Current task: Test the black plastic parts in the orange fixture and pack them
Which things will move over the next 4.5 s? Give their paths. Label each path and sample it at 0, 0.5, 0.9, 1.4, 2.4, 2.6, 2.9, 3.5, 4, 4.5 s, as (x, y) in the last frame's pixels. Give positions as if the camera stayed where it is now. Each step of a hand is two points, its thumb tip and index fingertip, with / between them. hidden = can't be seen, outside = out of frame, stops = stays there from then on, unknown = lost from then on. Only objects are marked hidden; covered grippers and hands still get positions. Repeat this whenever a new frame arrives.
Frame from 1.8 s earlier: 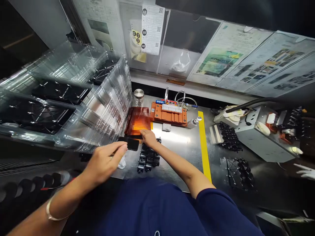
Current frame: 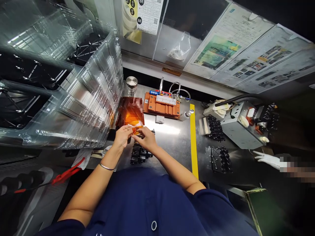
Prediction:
black ribbed plastic part: (149, 153) (149, 153) (149, 153) (149, 153) (149, 153) (149, 153) (149, 153) (149, 153) (157, 130) (163, 109)
amber film strip: (136, 131) (161, 122) (192, 126) (193, 120) (170, 99) stops
left hand: (136, 129)/(131, 127) (132, 128)/(128, 126) (128, 123)/(125, 121) (190, 102)/(190, 102) (159, 100)/(159, 101) (159, 99)/(157, 100) (159, 99)/(157, 100) (159, 100)/(157, 100) (156, 102)/(156, 103) (165, 110)/(165, 109)
right hand: (133, 135)/(135, 131) (169, 121)/(168, 124) (194, 129)/(191, 130) (194, 126)/(191, 127) (178, 105)/(178, 107) stops

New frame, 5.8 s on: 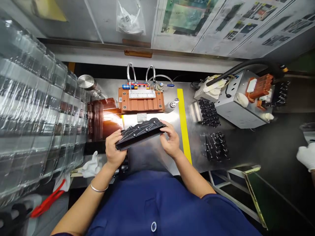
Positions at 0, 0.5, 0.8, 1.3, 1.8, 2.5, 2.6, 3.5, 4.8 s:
black ribbed plastic part: (140, 133) (119, 160) (110, 169) (105, 167) (106, 168) (114, 168) (115, 169) (120, 172) (126, 182)
left hand: (126, 141)/(123, 137) (108, 170)/(98, 171) (98, 183)/(85, 187) (96, 183)/(80, 188) (97, 182)/(86, 188) (101, 185)/(94, 190) (101, 186)/(93, 191) (107, 186)/(99, 190) (110, 194)/(105, 192)
right hand: (161, 134)/(159, 129) (146, 150)/(139, 144) (134, 156)/(129, 148) (101, 224)/(96, 226) (122, 169)/(119, 159) (107, 202)/(96, 194) (108, 203)/(96, 194) (115, 198)/(111, 189) (157, 150)/(152, 146)

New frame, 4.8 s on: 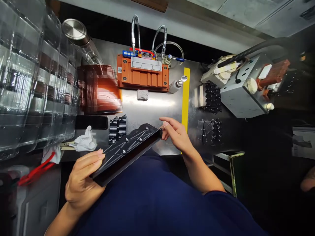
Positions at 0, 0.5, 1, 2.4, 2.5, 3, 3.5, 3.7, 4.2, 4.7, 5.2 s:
black ribbed plastic part: (128, 153) (140, 156) (149, 152) hidden hidden hidden hidden hidden hidden hidden hidden
amber film strip: hidden hidden hidden hidden hidden hidden (84, 120) (83, 116) (91, 116) (162, 102) (172, 101)
left hand: (109, 165)/(105, 160) (123, 161)/(124, 152) (129, 160)/(129, 149) unknown
right hand: (163, 124)/(156, 121) (163, 130)/(155, 138) (168, 130)/(160, 136) (119, 136)/(122, 139) (112, 132)/(113, 133) (100, 112)/(101, 112) (92, 116)/(92, 111) (92, 116)/(92, 117) (98, 111)/(100, 112) (169, 102)/(167, 104) (172, 103)/(169, 104)

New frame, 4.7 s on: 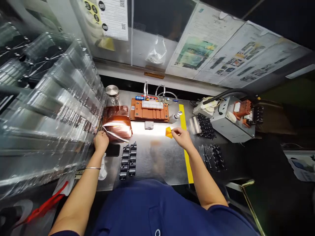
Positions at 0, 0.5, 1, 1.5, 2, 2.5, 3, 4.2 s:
black ribbed plastic part: (133, 159) (133, 159) (133, 159) (133, 159) (133, 159) (133, 159) (133, 157) (152, 109)
amber film strip: (169, 132) (176, 132) (165, 115) (155, 104) (155, 104) (155, 104) (154, 106) hidden
left hand: (106, 134)/(105, 131) (173, 107)/(173, 107) (171, 108)/(169, 112) (145, 106)/(144, 107) (144, 105)/(143, 106) (144, 106)/(143, 107) (135, 120)/(136, 121) (151, 111)/(153, 109)
right hand: (173, 132)/(172, 133) (175, 133)/(173, 134) (171, 116)/(170, 117) (164, 109)/(165, 110) (164, 108)/(165, 110) (164, 109)/(166, 111) (131, 164)/(135, 157) (179, 102)/(176, 102)

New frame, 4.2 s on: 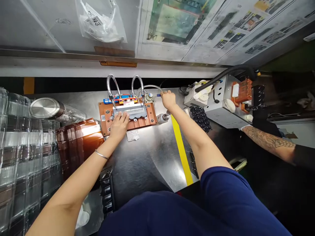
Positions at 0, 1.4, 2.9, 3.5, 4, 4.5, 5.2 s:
amber film strip: hidden hidden hidden (92, 174) (82, 177) (72, 186) (160, 153)
right hand: (164, 97)/(161, 96) (102, 213)/(95, 207) (80, 201)/(74, 191) (97, 177)/(93, 176) (78, 179)/(76, 174) (50, 196)/(50, 196) (165, 153)/(165, 152)

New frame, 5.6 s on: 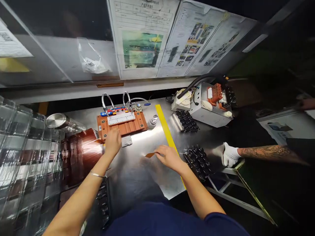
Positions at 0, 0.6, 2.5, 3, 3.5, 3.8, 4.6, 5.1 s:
black ribbed plastic part: (103, 203) (103, 203) (103, 203) (114, 161) (123, 127) (123, 121) (123, 121) (126, 137)
amber film strip: (150, 155) (132, 142) (121, 121) (121, 121) (121, 121) hidden hidden hidden
left hand: (119, 135)/(121, 130) (142, 120)/(142, 120) (104, 130)/(104, 131) (91, 150)/(92, 153) (119, 136)/(121, 133) (120, 128)/(123, 124) (119, 127)/(121, 123) (117, 142)/(110, 139)
right hand: (156, 154)/(153, 155) (143, 132)/(142, 133) (123, 137)/(128, 137) unknown

